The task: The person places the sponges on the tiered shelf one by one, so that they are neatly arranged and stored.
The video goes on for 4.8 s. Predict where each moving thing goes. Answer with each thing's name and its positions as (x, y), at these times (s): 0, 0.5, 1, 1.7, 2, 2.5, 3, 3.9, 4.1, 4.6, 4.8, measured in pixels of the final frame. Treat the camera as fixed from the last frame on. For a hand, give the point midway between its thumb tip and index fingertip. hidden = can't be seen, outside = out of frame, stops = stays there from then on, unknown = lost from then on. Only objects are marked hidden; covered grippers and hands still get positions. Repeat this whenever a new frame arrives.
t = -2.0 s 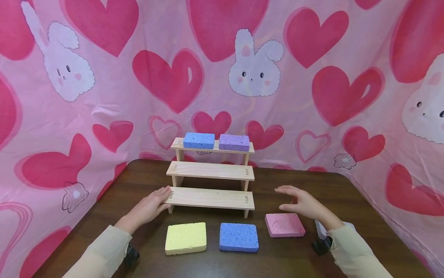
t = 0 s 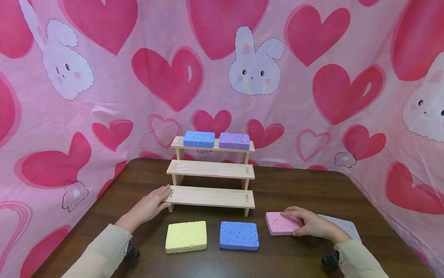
pink sponge: (284, 223) (284, 221) (281, 219) (272, 210) (267, 207) (256, 201) (244, 190) (218, 178) (215, 176) (211, 168) (209, 167)
right hand: (287, 225) (287, 224) (285, 221) (275, 213) (270, 210) (259, 203) (246, 193) (220, 181) (218, 179) (213, 171) (210, 169)

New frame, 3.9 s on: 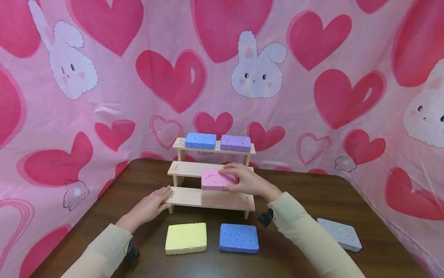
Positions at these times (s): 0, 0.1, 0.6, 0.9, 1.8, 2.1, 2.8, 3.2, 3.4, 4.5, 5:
pink sponge: (219, 179) (216, 177) (212, 170) (210, 168) (200, 168) (199, 167) stops
right hand: (221, 182) (219, 180) (214, 173) (211, 170) (200, 170) (199, 169) (196, 168) (196, 168) (196, 168) (207, 168) (217, 170)

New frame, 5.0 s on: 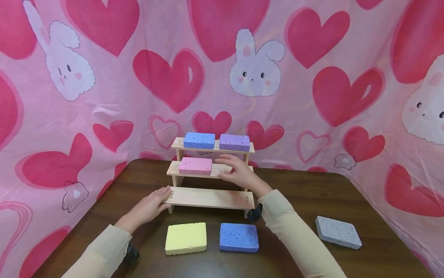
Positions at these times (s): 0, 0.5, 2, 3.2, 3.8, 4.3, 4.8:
right hand: (215, 169) (227, 175) (273, 184) (310, 205) (328, 214) (339, 223) (341, 232)

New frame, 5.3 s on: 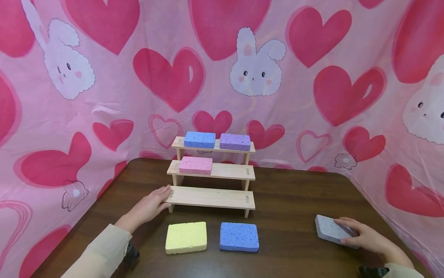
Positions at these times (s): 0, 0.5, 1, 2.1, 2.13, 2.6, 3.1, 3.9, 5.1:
gray sponge: (337, 231) (335, 229) (330, 222) (310, 202) (310, 201) (301, 195) (291, 187) (271, 176) (243, 169)
right hand: (339, 233) (337, 230) (333, 224) (314, 204) (313, 203) (305, 197) (294, 188) (274, 178) (244, 170)

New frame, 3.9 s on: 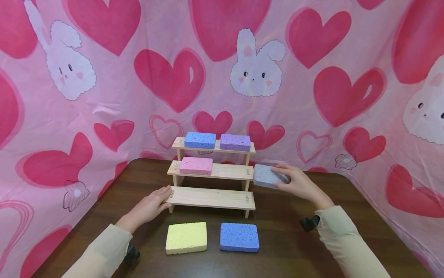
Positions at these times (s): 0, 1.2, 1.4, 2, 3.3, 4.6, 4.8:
gray sponge: (271, 176) (243, 169) (239, 169) (235, 169) stops
right hand: (274, 178) (244, 171) (241, 171) (235, 170) (233, 170) (242, 169) (244, 172)

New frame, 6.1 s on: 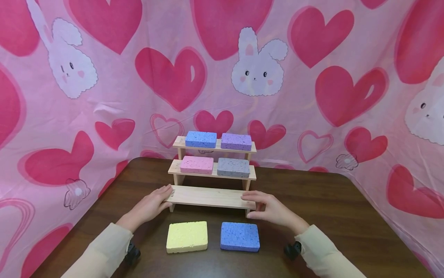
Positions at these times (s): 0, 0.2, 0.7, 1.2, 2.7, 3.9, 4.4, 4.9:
blue sponge: (240, 236) (240, 236) (240, 236) (240, 236) (241, 233) (227, 218) (219, 212) (213, 204)
right hand: (245, 209) (245, 217) (244, 233) (244, 241) (244, 238) (230, 222) (223, 217) (217, 210)

